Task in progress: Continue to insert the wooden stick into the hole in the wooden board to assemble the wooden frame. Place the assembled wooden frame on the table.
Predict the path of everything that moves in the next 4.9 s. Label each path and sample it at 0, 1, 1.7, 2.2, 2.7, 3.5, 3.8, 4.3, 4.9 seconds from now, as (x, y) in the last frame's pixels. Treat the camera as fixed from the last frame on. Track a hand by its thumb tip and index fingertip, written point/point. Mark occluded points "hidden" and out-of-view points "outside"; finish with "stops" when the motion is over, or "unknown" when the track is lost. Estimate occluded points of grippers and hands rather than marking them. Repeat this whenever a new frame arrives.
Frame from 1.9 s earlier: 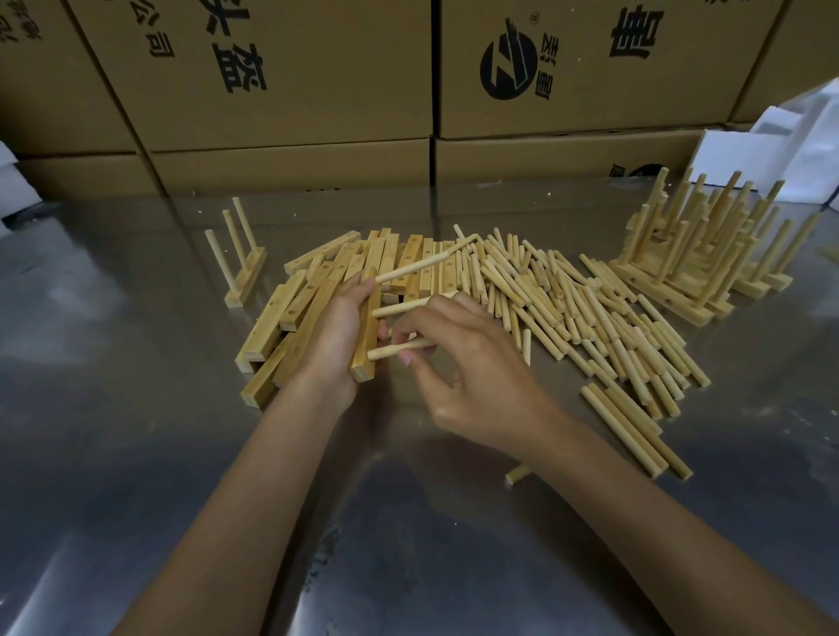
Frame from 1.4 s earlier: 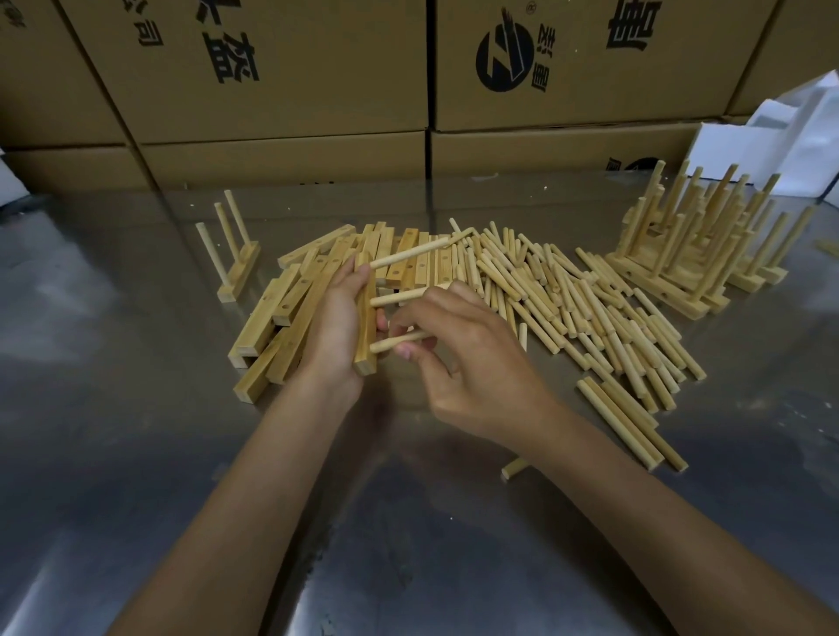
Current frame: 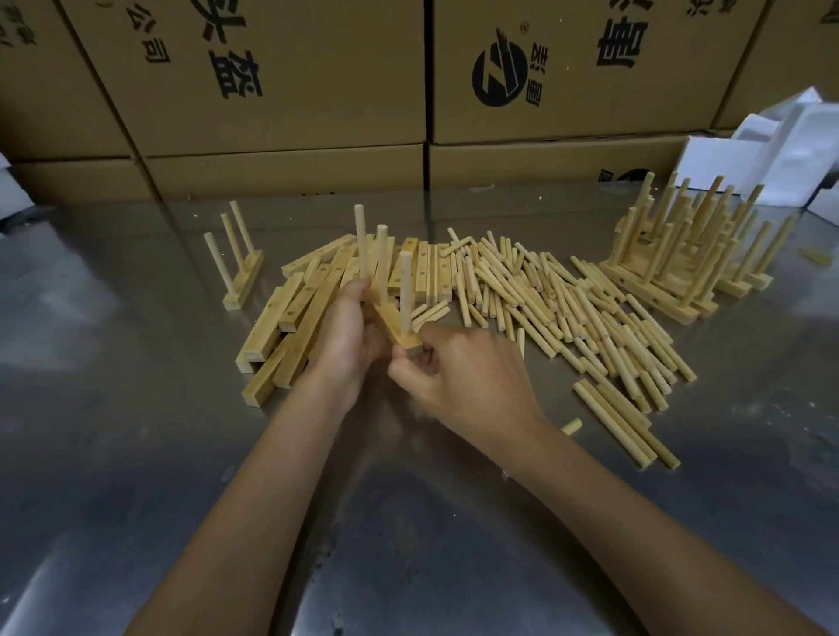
wooden base with two pegs already fitted: (391, 319) (409, 280) (181, 325) (201, 315) stops
round wooden stick: (406, 294) (457, 251) (188, 287) (215, 290) stops
wooden board with three holes: (402, 261) (402, 261) (402, 261) (402, 261) (402, 261) (404, 269) (491, 287) (449, 319) (395, 327)
round wooden stick: hidden hidden (507, 367) (507, 367) (507, 367) (507, 367) (507, 367) (507, 367) (494, 380)
left hand: (366, 281)/(390, 287) (381, 299)/(361, 270) (407, 325)/(412, 305) (402, 323)/(413, 304) (342, 296)/(345, 280) (406, 282)/(383, 291) (461, 305)/(451, 287) (450, 324)/(450, 305) (390, 296)/(417, 291)
right hand: (393, 346)/(412, 358) (448, 305)/(450, 317) (202, 319)/(222, 324) (227, 304)/(244, 304) (459, 277)/(445, 292) (493, 327)/(480, 327) (494, 280)/(475, 296) (496, 292)/(491, 311) (473, 362)/(474, 357)

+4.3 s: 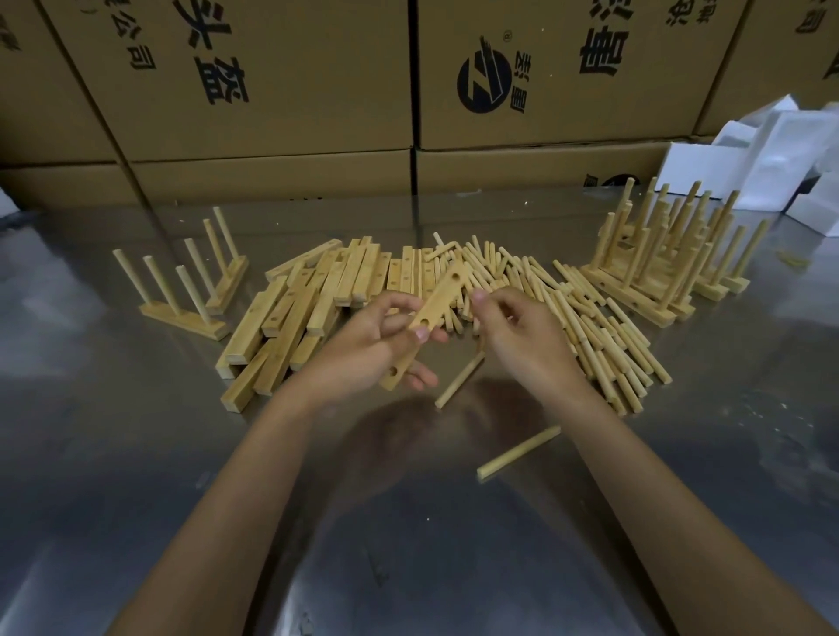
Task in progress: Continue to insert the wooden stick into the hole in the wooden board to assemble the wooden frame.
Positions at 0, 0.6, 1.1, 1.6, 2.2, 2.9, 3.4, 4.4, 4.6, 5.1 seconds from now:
wooden board with three holes: (426, 324) (373, 332) (388, 364) (394, 370) (403, 368) (354, 350) (349, 346) (378, 362) (373, 354) (335, 343)
round wooden stick: (460, 379) (455, 384) (452, 332) (459, 336) (460, 322) (355, 274) (350, 272) (377, 274) (383, 275) (315, 248)
round wooden stick: hidden hidden hidden hidden hidden (407, 347) (422, 320) (394, 332) (394, 301) (340, 285)
left hand: (426, 328)/(427, 309) (368, 301)/(396, 295) (403, 312)/(430, 287) (422, 310)/(453, 287) (436, 324)/(442, 313) (365, 310)/(394, 318) (357, 318)/(386, 318) (390, 328)/(405, 334) (382, 327)/(406, 327) (339, 317)/(370, 308)
right hand: (473, 297)/(469, 315) (451, 366)/(451, 361) (450, 331)/(436, 312) (449, 332)/(442, 324) (451, 314)/(463, 320) (415, 324)/(415, 331) (422, 325)/(407, 317) (400, 328)/(398, 323) (421, 285)/(408, 255) (418, 332)/(398, 317)

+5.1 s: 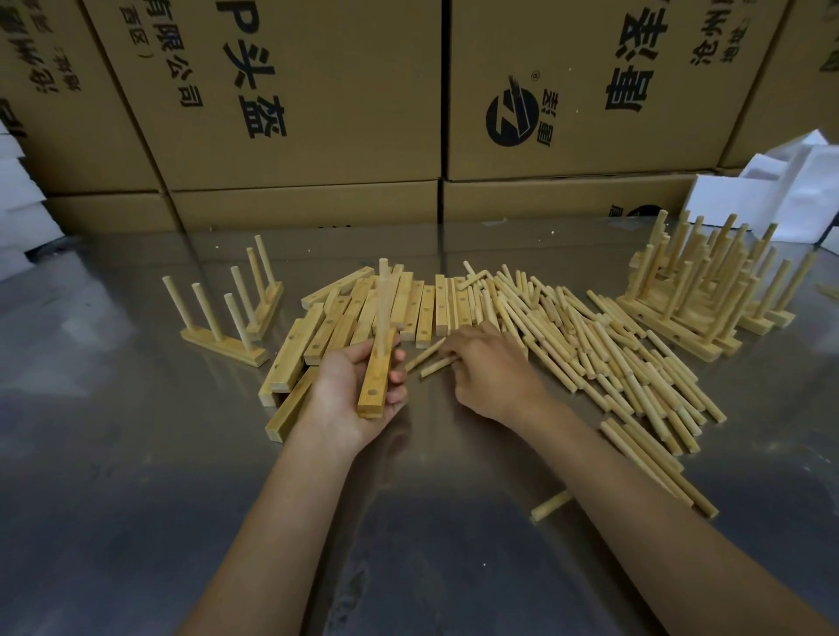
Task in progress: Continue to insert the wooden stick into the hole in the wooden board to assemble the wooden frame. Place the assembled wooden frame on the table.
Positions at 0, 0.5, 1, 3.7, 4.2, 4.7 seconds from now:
wooden board with three holes: (378, 372) (391, 377) (404, 386) (184, 366) (194, 368) (194, 368)
round wooden stick: (383, 283) (400, 288) (419, 294) (139, 323) stops
round wooden stick: (383, 315) (400, 320) (418, 322) (169, 331) stops
round wooden stick: (443, 363) (437, 336) (417, 365) (203, 341) stops
wooden board with three holes: hidden hidden hidden hidden (366, 313) (406, 296)
left hand: (382, 347)/(411, 338) (393, 350)/(422, 345) (404, 353)/(440, 351) unknown
right hand: (458, 362)/(437, 347) (428, 348)/(430, 324) (408, 382)/(403, 364) (205, 372)/(231, 358) (359, 336)/(366, 349) (408, 306)/(426, 326)

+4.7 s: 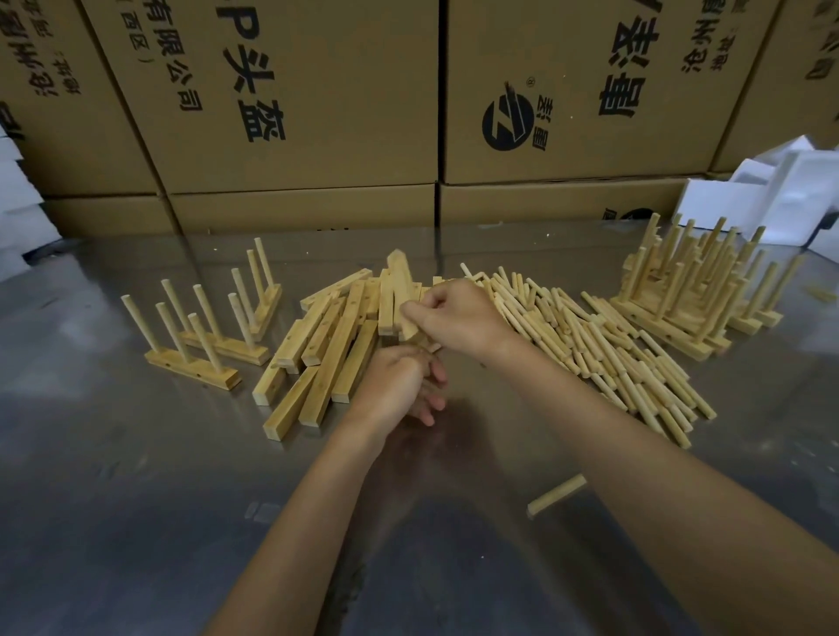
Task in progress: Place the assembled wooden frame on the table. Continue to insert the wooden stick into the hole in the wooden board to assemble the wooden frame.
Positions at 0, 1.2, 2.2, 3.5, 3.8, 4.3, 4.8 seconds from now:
wooden board with three holes: (405, 296) (424, 373) (431, 374) (454, 384) (457, 388) (456, 389) (396, 355)
round wooden stick: hidden hidden (515, 368) (509, 349) (510, 354) (510, 359) (454, 320)
left hand: (413, 372)/(437, 376) (421, 340)/(436, 341) (436, 343)/(465, 325) (469, 355)/(498, 317) (473, 357)/(499, 318) (479, 359)/(498, 320) (406, 325)/(405, 301)
right hand: (406, 307)/(425, 327) (544, 375)/(566, 369) (500, 328)/(501, 327) (516, 354)/(506, 357) (518, 359)/(507, 367) (513, 359)/(499, 383) (534, 352)/(528, 357)

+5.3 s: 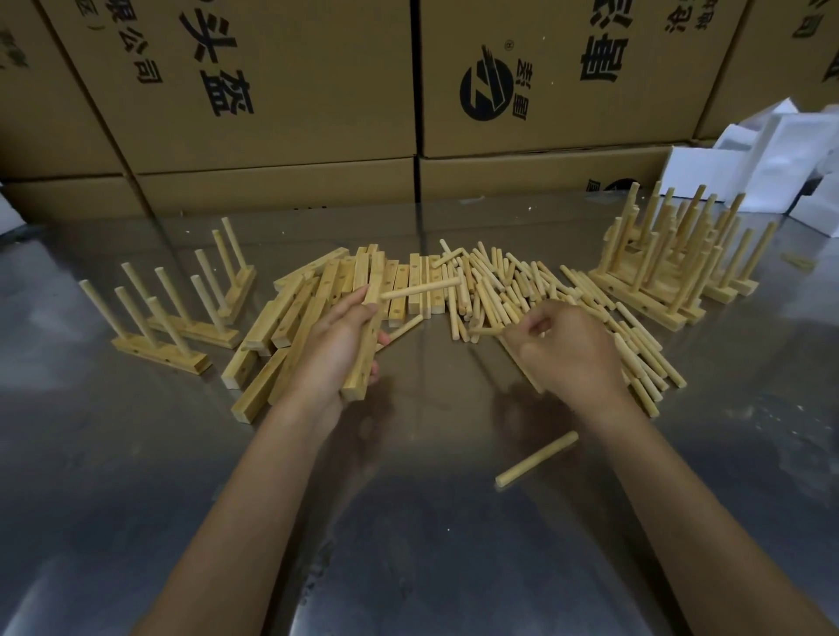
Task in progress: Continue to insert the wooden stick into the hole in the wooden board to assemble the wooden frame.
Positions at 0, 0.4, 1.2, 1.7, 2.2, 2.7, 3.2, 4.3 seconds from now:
wooden board with three holes: (366, 330) (383, 340) (398, 358) (411, 360) (418, 363) (341, 346) (355, 346) (361, 341)
round wooden stick: (421, 288) (439, 286) (461, 312) (479, 312) (485, 324) (377, 279) (403, 284) (407, 272)
round wooden stick: (498, 330) (455, 325) (432, 359) (439, 356) (448, 362) (384, 307) (404, 317) (411, 312)
round wooden stick: hidden hidden hidden hidden hidden (511, 343) (506, 356) (404, 366)
left hand: (370, 303)/(371, 281) (388, 304)/(392, 283) (405, 316)/(415, 289) (418, 317)/(429, 288) (429, 320)/(441, 289) (335, 305)/(354, 308) (355, 306)/(372, 311) (355, 295)/(372, 296)
right hand: (510, 328)/(517, 337) (455, 313)/(443, 325) (433, 365)/(420, 357) (442, 357)/(429, 369) (439, 356)/(430, 378) (516, 350)/(522, 349) (498, 371)/(515, 373) (421, 368)/(404, 363)

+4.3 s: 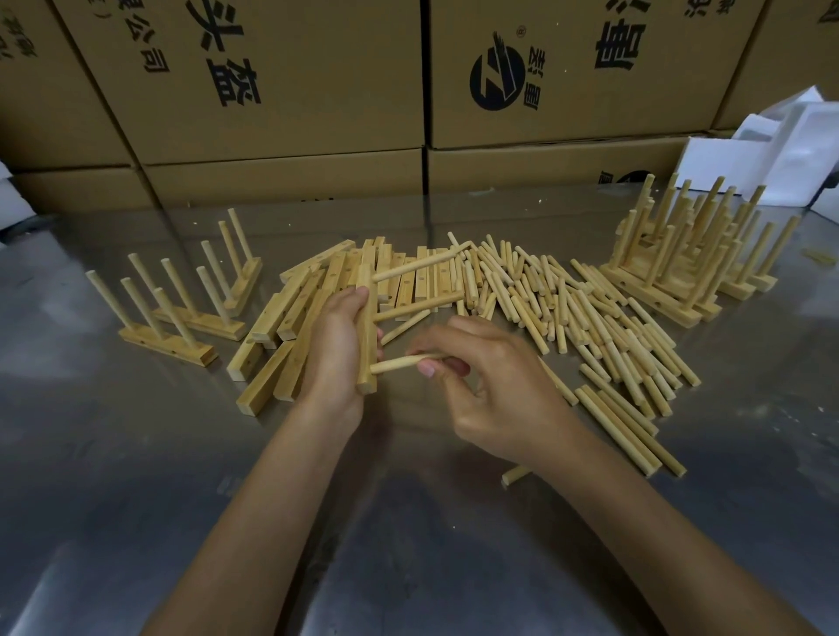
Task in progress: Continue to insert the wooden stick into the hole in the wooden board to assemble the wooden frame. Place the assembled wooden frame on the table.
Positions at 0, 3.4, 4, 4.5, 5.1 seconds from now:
wooden board with three holes: (367, 334) (178, 343) stops
round wooden stick: (414, 265) (116, 302) stops
round wooden stick: (418, 306) (156, 306) stops
round wooden stick: (410, 361) (199, 307) stops
wooden board with three holes: hidden (392, 279) (437, 341) (402, 329) (396, 352)
round wooden stick: hidden hidden hidden (537, 329) (463, 317)
left hand: (361, 288)/(378, 289) (395, 309)/(420, 318) (451, 333)/(461, 312) (401, 306)/(424, 307) (412, 308)/(429, 275)
right hand: (427, 363)/(410, 357) (397, 238)/(371, 265) (467, 323)/(449, 327) (544, 336)/(541, 332) (470, 322)/(462, 318)

